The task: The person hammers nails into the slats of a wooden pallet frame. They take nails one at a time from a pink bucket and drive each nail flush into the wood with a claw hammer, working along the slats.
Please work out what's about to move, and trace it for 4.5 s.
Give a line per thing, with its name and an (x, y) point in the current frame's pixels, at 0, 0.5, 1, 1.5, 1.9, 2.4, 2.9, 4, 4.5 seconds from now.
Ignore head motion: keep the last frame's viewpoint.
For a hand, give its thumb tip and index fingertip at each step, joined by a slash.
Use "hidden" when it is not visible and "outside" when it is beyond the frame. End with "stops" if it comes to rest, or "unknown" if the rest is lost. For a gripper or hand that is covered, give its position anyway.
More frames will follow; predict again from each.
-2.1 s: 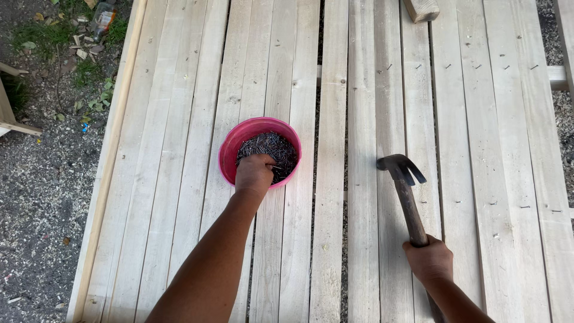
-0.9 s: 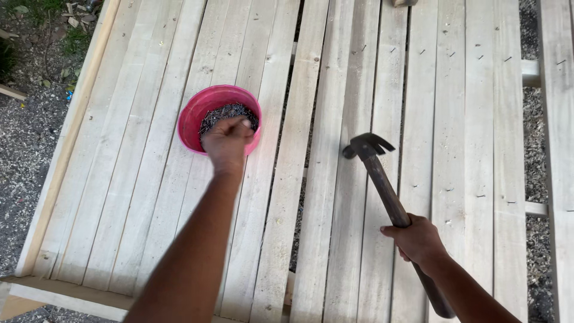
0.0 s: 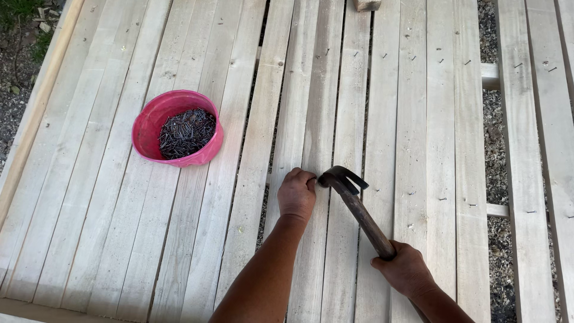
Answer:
claw hammer with wooden handle: (357, 209) (358, 210) (356, 208) (356, 212) (354, 207) (358, 199) (353, 196) (332, 188) (331, 189)
left hand: (313, 180)/(313, 179) (314, 183)/(313, 180) (318, 181)/(316, 180) (317, 181)/(314, 181) (311, 186)/(309, 176) (295, 196)/(298, 197) (182, 138)/(179, 125) (188, 131)/(185, 128) (190, 144)/(195, 142)
right hand: (373, 262)/(384, 261) (368, 266)/(378, 261) (368, 265)/(378, 260) (368, 267)/(377, 257) (369, 265)/(376, 255) (372, 254)/(378, 243) (363, 258)/(372, 248) (343, 242)/(352, 236) (340, 241)/(348, 239)

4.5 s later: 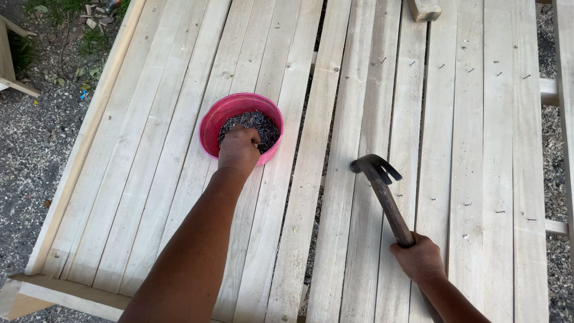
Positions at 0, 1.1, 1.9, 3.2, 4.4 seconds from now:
claw hammer with wooden handle: (384, 195) (383, 196) (378, 210) (389, 201) (358, 194)
small steel nail: (258, 144) (339, 177) (338, 181) (332, 190) hidden
left hand: (252, 143)/(257, 142) (338, 179)/(339, 176) (339, 184)/(338, 183) (324, 204)/(331, 196) (246, 151)/(235, 130)
right hand: (394, 247)/(400, 246) (394, 247)/(397, 247) (401, 259)/(405, 254) (405, 253)/(409, 241) (374, 237)/(380, 233)

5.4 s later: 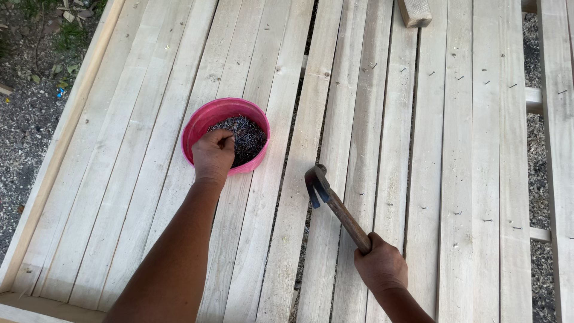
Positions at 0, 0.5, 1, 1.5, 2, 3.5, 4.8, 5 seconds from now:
claw hammer with wooden handle: (338, 207) (343, 205) (346, 203) (346, 202) (346, 200) (322, 199) (295, 183) (296, 184)
pink bucket of nails: (226, 135) (226, 135) (226, 135) (226, 135) (226, 135) (219, 138) (157, 140) (157, 140)
left hand: (232, 138)/(232, 134) (250, 146)/(255, 148) (296, 175)/(297, 173) (295, 179)/(296, 176) (295, 185)/(297, 181) (231, 156)/(222, 150) (177, 135)/(176, 135) (182, 137)/(175, 140)
right hand: (361, 247)/(366, 250) (366, 248)/(367, 248) (366, 248)/(367, 246) (365, 248)/(368, 246) (354, 252)/(364, 256) (335, 258)/(339, 256) (309, 227)/(316, 222) (310, 225)/(316, 223)

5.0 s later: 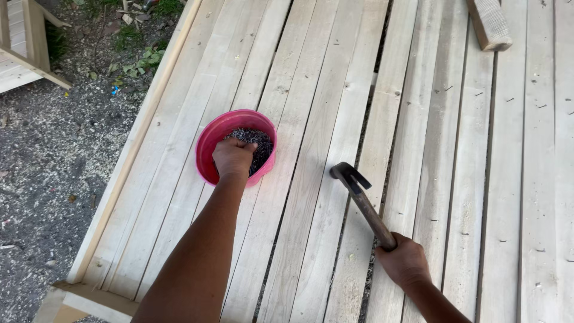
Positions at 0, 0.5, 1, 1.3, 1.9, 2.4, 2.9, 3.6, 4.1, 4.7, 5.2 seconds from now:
claw hammer with wooden handle: (362, 203) (363, 201) (363, 200) (363, 201) (363, 201) (364, 202) (366, 198) (381, 220) (379, 223) (378, 220) (387, 208)
small steel nail: hidden hidden hidden hidden hidden (246, 164) (298, 161) (333, 192) stops
left hand: (254, 147)/(247, 150) (253, 166)/(240, 144) (253, 156)/(251, 152) (252, 168)/(234, 153) (253, 162)/(251, 160) (243, 160)/(241, 154) (290, 161)/(294, 159) (331, 191)/(332, 189) (333, 195)/(334, 192) (331, 198)/(332, 188) (244, 160)/(244, 151)
right hand: (379, 248)/(383, 245) (379, 248)/(383, 242) (380, 248)/(383, 247) (379, 249)/(384, 247) (379, 248)/(384, 245) (379, 247)/(386, 242) (381, 250)/(387, 245) (391, 277)/(401, 281) (387, 275)/(399, 275) (388, 271)/(401, 267) (390, 267)/(398, 265)

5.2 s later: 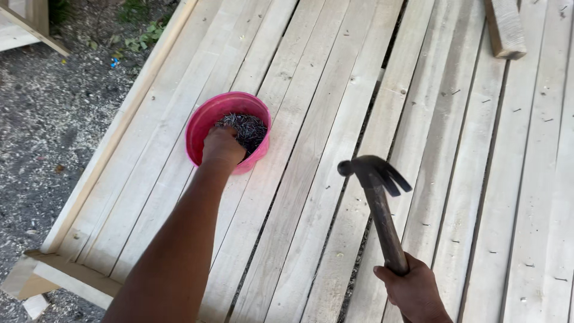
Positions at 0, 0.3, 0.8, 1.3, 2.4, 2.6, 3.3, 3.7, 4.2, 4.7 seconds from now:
claw hammer with wooden handle: (379, 207) (367, 212) (358, 209) (347, 183) stops
small steel nail: hidden hidden hidden (231, 123) (297, 175) stops
left hand: (238, 144)/(239, 134) (237, 150)/(233, 147) (242, 133)/(239, 128) (238, 129)/(234, 126) (292, 179)/(293, 179) (292, 173)/(294, 172) (242, 145)/(237, 144) (288, 184)/(291, 183) (291, 180)/(285, 173) (282, 166)/(284, 162)
right hand: (376, 268)/(384, 266) (372, 274)/(381, 268) (361, 266)/(367, 262) (357, 235)/(363, 230) (350, 236)/(357, 238) stops

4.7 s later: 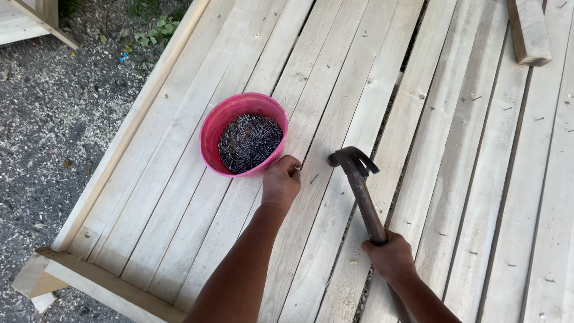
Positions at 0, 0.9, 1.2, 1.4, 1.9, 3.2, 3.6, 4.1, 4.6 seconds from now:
claw hammer with wooden handle: (361, 193) (360, 195) (358, 205) (349, 216) (362, 204) (347, 212) (346, 210) (334, 196) (332, 198)
left hand: (296, 170)/(299, 165) (311, 183)/(312, 180) (310, 183)/(310, 182) (308, 182)/(309, 181) (321, 186)/(319, 180) (267, 169)/(267, 166) (267, 170)/(271, 168) (279, 170)/(277, 167) (283, 171)/(282, 169)
right hand: (365, 244)/(373, 244) (364, 248)/(374, 246) (363, 262)/(372, 256) (364, 267)/(370, 263) (367, 259)/(374, 256) (364, 268)/(370, 260) (363, 267)/(370, 258) (346, 251)/(349, 249) (346, 250)/(350, 249)

